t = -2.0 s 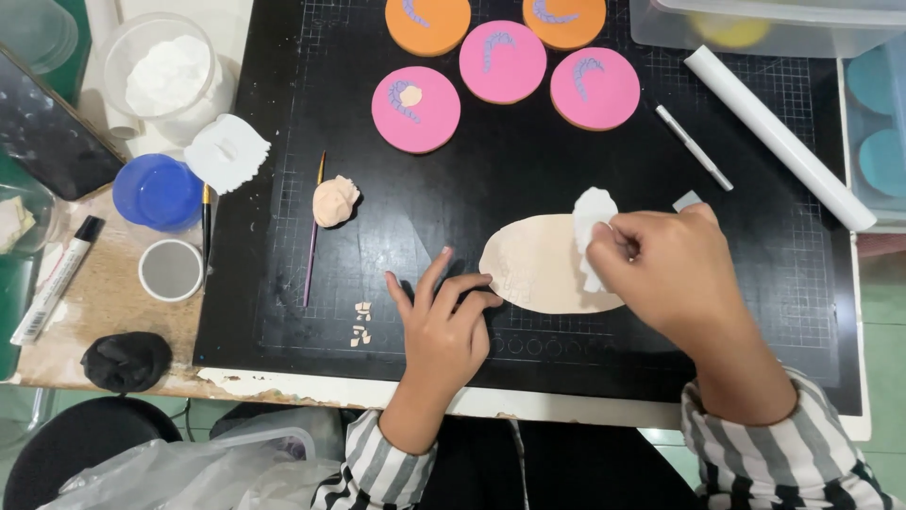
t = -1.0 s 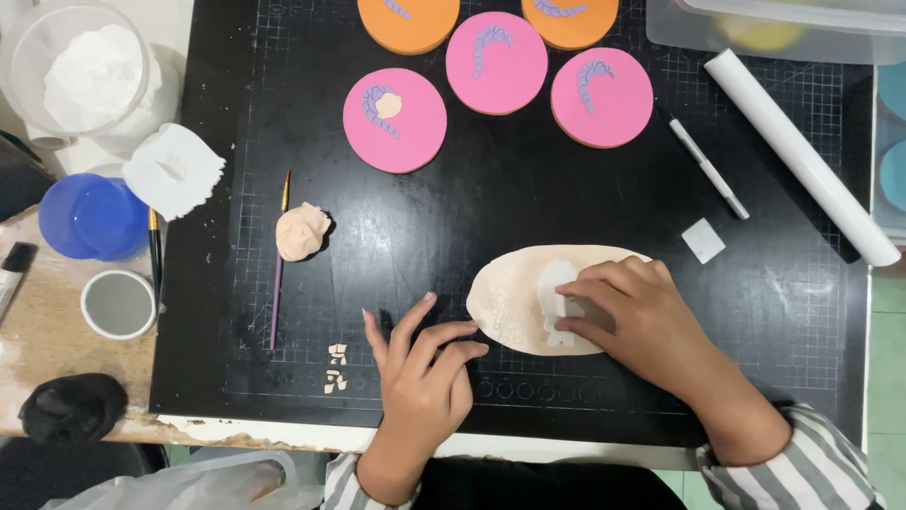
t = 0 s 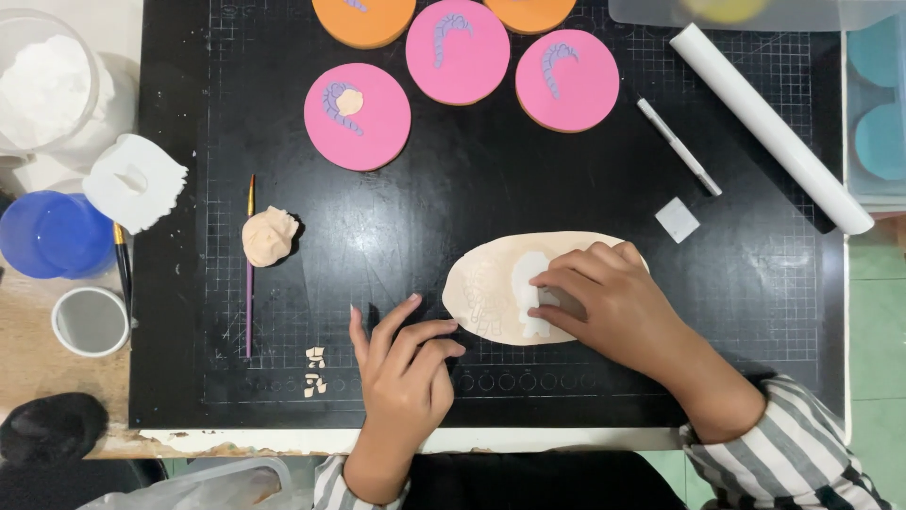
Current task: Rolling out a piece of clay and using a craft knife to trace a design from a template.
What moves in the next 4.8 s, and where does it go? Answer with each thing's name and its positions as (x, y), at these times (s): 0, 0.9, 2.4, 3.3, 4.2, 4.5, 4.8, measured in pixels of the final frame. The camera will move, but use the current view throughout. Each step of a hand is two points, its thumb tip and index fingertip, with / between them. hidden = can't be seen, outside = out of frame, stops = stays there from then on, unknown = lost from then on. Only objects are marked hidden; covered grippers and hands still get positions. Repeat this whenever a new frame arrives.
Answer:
left hand: (430, 342)/(457, 357) (459, 351)/(477, 369) (533, 362)/(538, 335) (533, 371)/(540, 333) (531, 356)/(534, 334) (530, 348)/(536, 325) (519, 359)/(532, 330)
right hand: (535, 314)/(539, 288) (529, 319)/(534, 291) (529, 302)/(523, 286) (568, 319)/(545, 315) (528, 295)/(528, 286) (541, 298)/(529, 285) (527, 305)/(527, 282)

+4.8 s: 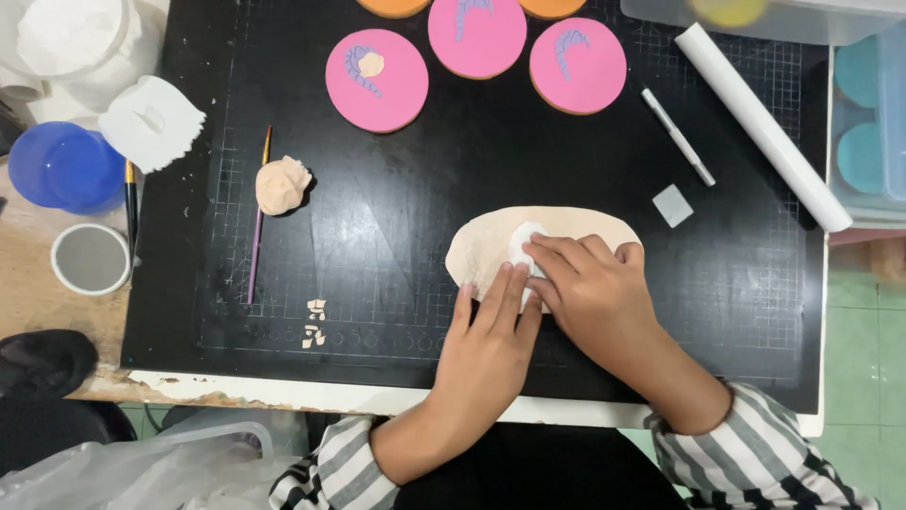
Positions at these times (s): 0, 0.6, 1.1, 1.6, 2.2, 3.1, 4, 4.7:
small white figure-shaped stamp: (529, 262) (527, 262) (530, 265) (528, 260) (611, 254) (576, 268) stops
left hand: (517, 324)/(531, 297) (512, 385)/(520, 387) (510, 388)/(518, 391) (510, 389)/(520, 392) (512, 391)/(519, 392) (557, 369)/(559, 375) stops
right hand: (529, 269)/(531, 247) (519, 270)/(527, 255) (522, 266)/(531, 259) (518, 262)/(551, 291) (622, 243)/(660, 296) (579, 290)/(577, 261) (572, 283)/(574, 255) (572, 283)/(574, 255)

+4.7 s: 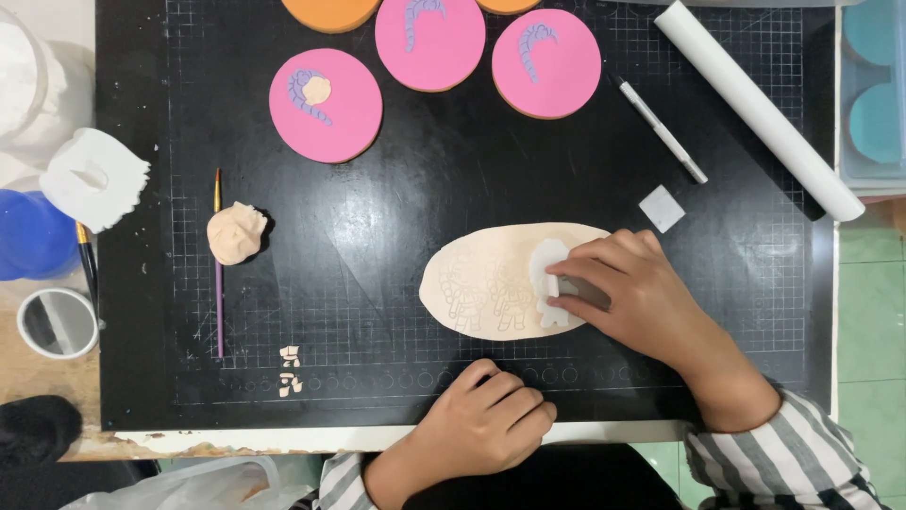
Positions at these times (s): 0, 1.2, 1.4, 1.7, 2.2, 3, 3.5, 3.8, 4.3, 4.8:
left hand: (541, 404)/(541, 410) (565, 371)/(555, 316) (569, 363)/(555, 317) (551, 357)/(556, 315) (548, 363)/(554, 315) (538, 367)/(555, 323) (437, 387)/(470, 384) (420, 398)/(460, 401) (422, 404)/(463, 406) (422, 407)/(464, 410)
right hand: (553, 303)/(553, 274) (576, 289)/(584, 286) (566, 290)/(577, 292) (572, 276)/(577, 292) (570, 298)/(556, 274) (563, 301)/(554, 274) (552, 295)/(557, 271) (549, 290)/(553, 274) stops

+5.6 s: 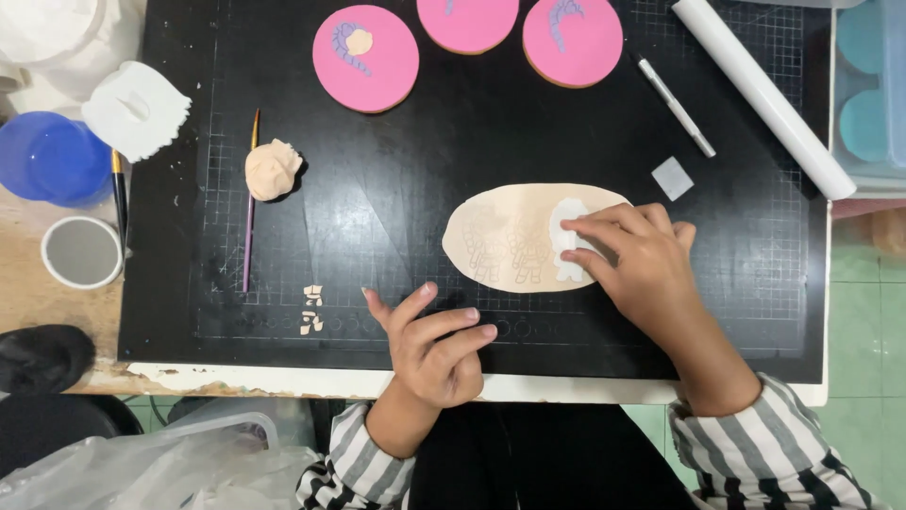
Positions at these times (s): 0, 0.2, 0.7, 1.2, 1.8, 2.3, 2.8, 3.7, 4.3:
small white figure-shaped stamp: (569, 239) (571, 241) (571, 235) (571, 234) (628, 230) (622, 229) stops
right hand: (567, 253)/(572, 232) (570, 258)/(580, 230) (574, 231)/(589, 263) (574, 224)/(588, 253) (635, 223)/(650, 260) (643, 254)/(649, 202) (619, 254)/(621, 223) (622, 261)/(619, 222) (621, 251)/(617, 219)

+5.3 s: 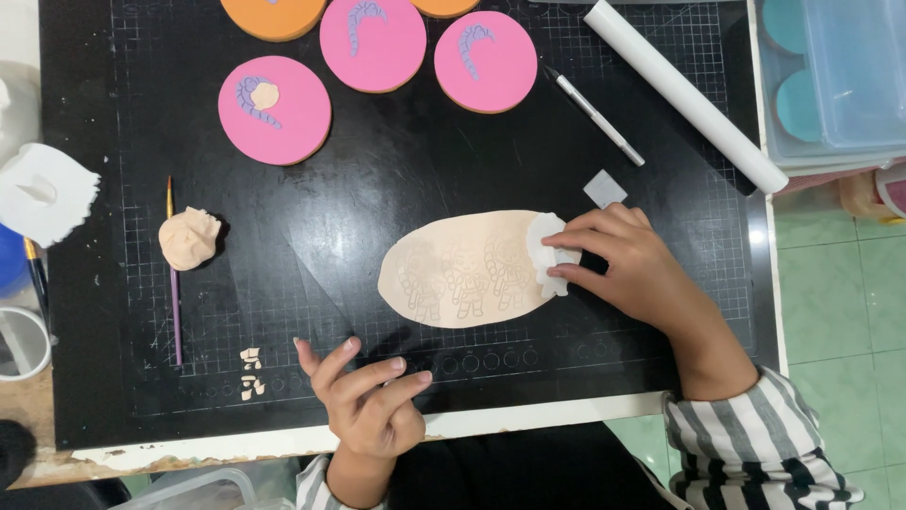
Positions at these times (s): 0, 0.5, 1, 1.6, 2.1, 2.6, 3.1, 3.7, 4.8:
left hand: (382, 378)/(430, 379) (380, 379)/(428, 380) (385, 379)/(432, 381) (531, 335)/(549, 294) (539, 327)/(551, 292) (539, 328)/(548, 290) (547, 331)/(544, 286) (552, 328)/(548, 286) (542, 323)/(553, 280)
right hand: (556, 275)/(547, 244) (555, 273)/(548, 243) (554, 275)/(546, 246) (551, 271)/(549, 242) (555, 275)/(564, 264) (549, 271)/(564, 264) (526, 255)/(573, 246) (528, 246)/(565, 257) (562, 241)/(586, 254)

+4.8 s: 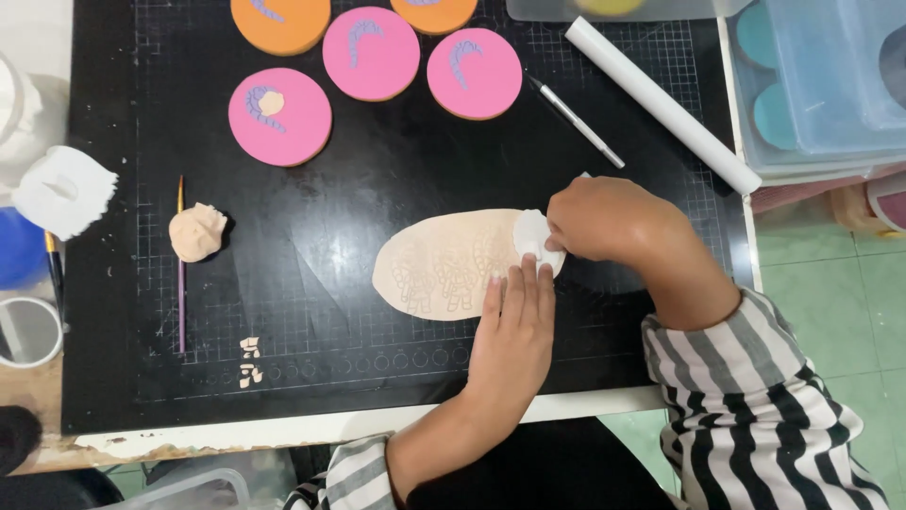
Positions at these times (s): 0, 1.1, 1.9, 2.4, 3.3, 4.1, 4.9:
small white figure-shaped stamp: (535, 245) (537, 247) (542, 251) (543, 250) (536, 249) (664, 217) (658, 217)
silver craft knife: (579, 123) (579, 123) (579, 123) (579, 123) (579, 123) (579, 123) (580, 96)
left hand: (537, 314)/(547, 273) (535, 317)/(545, 276) (545, 433)/(560, 431) (546, 427)/(544, 431) (520, 427)/(536, 437) outside unknown
right hand: (555, 236)/(578, 249) (555, 223)/(557, 231) (539, 263)/(541, 242) (539, 262)/(543, 244) (539, 247)/(560, 274) (670, 210)/(681, 236) (595, 132)/(607, 122)

